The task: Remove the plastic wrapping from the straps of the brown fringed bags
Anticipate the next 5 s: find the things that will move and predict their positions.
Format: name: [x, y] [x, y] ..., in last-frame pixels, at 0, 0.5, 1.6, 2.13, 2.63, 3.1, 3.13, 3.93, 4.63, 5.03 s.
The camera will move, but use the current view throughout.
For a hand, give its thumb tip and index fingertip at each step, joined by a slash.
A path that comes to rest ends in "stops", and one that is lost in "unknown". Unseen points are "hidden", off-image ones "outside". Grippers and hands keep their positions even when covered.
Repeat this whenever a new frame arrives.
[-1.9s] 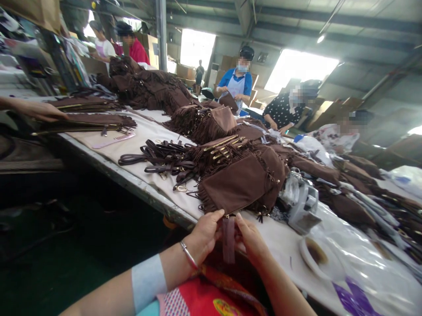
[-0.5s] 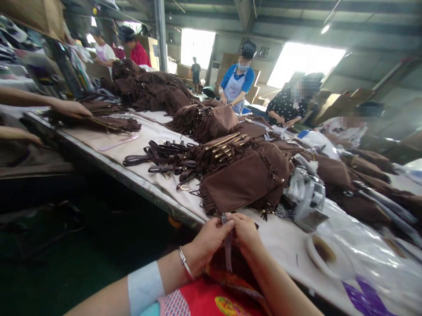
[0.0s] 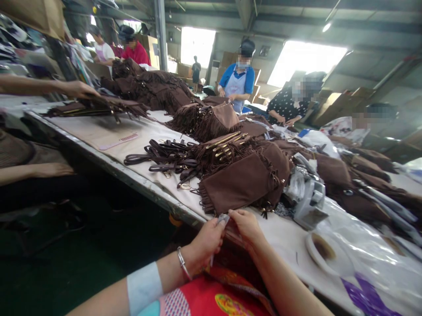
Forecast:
short clear plastic sleeve: [220, 230] [224, 227] hidden [212, 259] [221, 235] [229, 214] [230, 214] [228, 219] [227, 222] [227, 223]
right hand: [229, 210]/[231, 220] [224, 225]/[223, 222] [223, 224]/[225, 226] [228, 226]/[228, 229] [333, 216]/[329, 214] unknown

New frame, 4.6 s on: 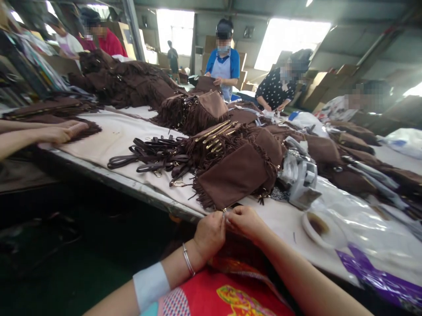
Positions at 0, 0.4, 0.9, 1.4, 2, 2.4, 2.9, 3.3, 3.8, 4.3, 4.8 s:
brown fringed bag with wrist strap: [233, 176] [232, 175] [236, 179] [235, 179] [233, 182] [234, 179] [241, 179] [241, 185] [265, 184] [256, 152] [248, 150]
short clear plastic sleeve: [224, 215] [224, 216] [214, 246] [216, 252] [231, 228] [223, 251] [218, 234] [223, 236] [261, 232] [253, 191] [253, 191]
left hand: [224, 219]/[227, 225] [222, 220]/[224, 225] [230, 220]/[230, 228] [228, 221]/[231, 233] [234, 226]/[235, 243] [233, 222]/[235, 234] [239, 216]/[242, 224] [239, 181]/[232, 175] [271, 152]/[262, 152] [259, 181]/[253, 181] [247, 200]/[248, 206]
right hand: [227, 214]/[232, 224] [228, 217]/[232, 224] [233, 222]/[230, 226] [228, 225]/[231, 229] [232, 222]/[233, 230] [232, 213]/[228, 220] [240, 220]/[237, 211] [230, 238]/[227, 233] [302, 261]/[284, 258] [265, 233]/[257, 239] [271, 237]/[269, 242]

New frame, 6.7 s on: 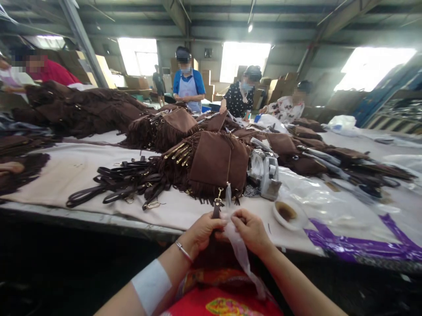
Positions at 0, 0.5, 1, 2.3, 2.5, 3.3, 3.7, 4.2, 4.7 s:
brown fringed bag with wrist strap: [211, 158] [213, 159] [214, 159] [211, 159] [211, 158] [211, 166] [213, 168] [214, 168] [212, 171]
long clear plastic sleeve: [240, 250] [246, 253] [251, 255] [249, 266] [249, 261] [244, 252] [245, 247] [239, 232] [232, 226]
left hand: [229, 223]/[224, 222] [233, 221]/[228, 224] [228, 209]/[228, 211] [220, 189]/[224, 192] [226, 190]/[227, 189] [223, 191]/[222, 196] [228, 193]/[226, 200] [228, 203]/[232, 206] [223, 200]/[227, 209]
right hand: [234, 216]/[233, 221] [233, 217]/[233, 224] [236, 223]/[236, 229] [237, 237]/[235, 241] [236, 227]/[237, 238] [230, 207]/[231, 218] [229, 197]/[228, 210] [230, 194]/[230, 207] [225, 197]/[225, 208]

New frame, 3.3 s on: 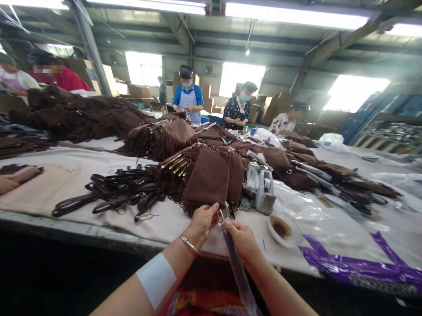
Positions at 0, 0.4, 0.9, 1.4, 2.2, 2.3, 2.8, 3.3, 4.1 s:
long clear plastic sleeve: [239, 272] [240, 266] [233, 250] [226, 243] [237, 259] [235, 266] [218, 224] [192, 270] [190, 275]
left hand: [219, 204]/[217, 209] [223, 206]/[221, 213] [223, 217]/[227, 220] [219, 214]/[222, 223] [219, 212]/[214, 214] [217, 211]/[213, 213] [223, 223]/[219, 235] [221, 225]/[217, 231] [220, 228]/[215, 241]
right hand: [225, 221]/[225, 234] [224, 211]/[223, 224] [225, 208]/[225, 222] [221, 211]/[220, 223] [226, 231]/[225, 234] [222, 239]/[223, 245] [215, 253]/[214, 254] [220, 219]/[217, 222] [221, 222]/[219, 224]

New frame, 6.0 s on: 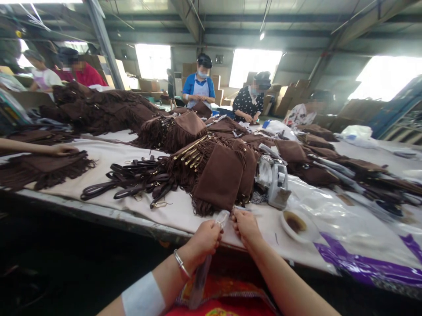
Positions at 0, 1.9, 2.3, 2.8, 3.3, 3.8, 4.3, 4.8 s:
long clear plastic sleeve: [204, 263] [218, 219] [219, 218] [217, 223] [190, 252] [178, 256] [213, 233] [207, 271]
left hand: [224, 222]/[223, 231] [217, 223]/[219, 233] [220, 223]/[220, 232] [213, 228]/[214, 242] [210, 240]/[211, 245] [208, 242]/[209, 229] [210, 238]/[211, 245] [214, 242]/[215, 244]
right hand: [233, 209]/[234, 217] [286, 180]/[285, 184] [286, 195]/[281, 197] [256, 216]/[255, 222] [214, 232]/[217, 240] [213, 232]/[214, 238] [218, 241]/[217, 242] [220, 241]/[219, 239]

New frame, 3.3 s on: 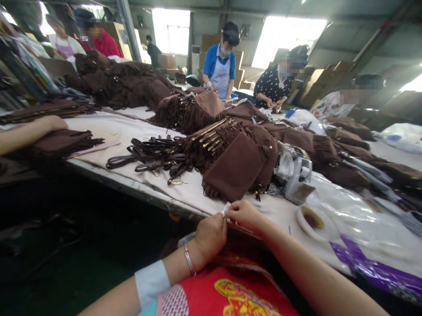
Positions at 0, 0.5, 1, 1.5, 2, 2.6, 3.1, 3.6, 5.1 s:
long clear plastic sleeve: [204, 228] [193, 229] [228, 215] [220, 247] [230, 217] [241, 259] [240, 258] [232, 255] [247, 254]
left hand: [224, 220]/[224, 226] [223, 222]/[223, 211] [224, 219]/[225, 225] [229, 223]/[230, 226] [232, 222]/[234, 235] [237, 223]/[234, 231] [236, 227]/[234, 229] [233, 219]/[231, 226] [236, 220]/[232, 221]
right hand: [229, 214]/[232, 222] [227, 214]/[228, 219] [232, 223]/[231, 224] [233, 223]/[233, 221] [233, 222]/[235, 232] [237, 226]/[239, 228] [237, 222]/[239, 230] [227, 210]/[236, 222] [235, 226]/[238, 234]

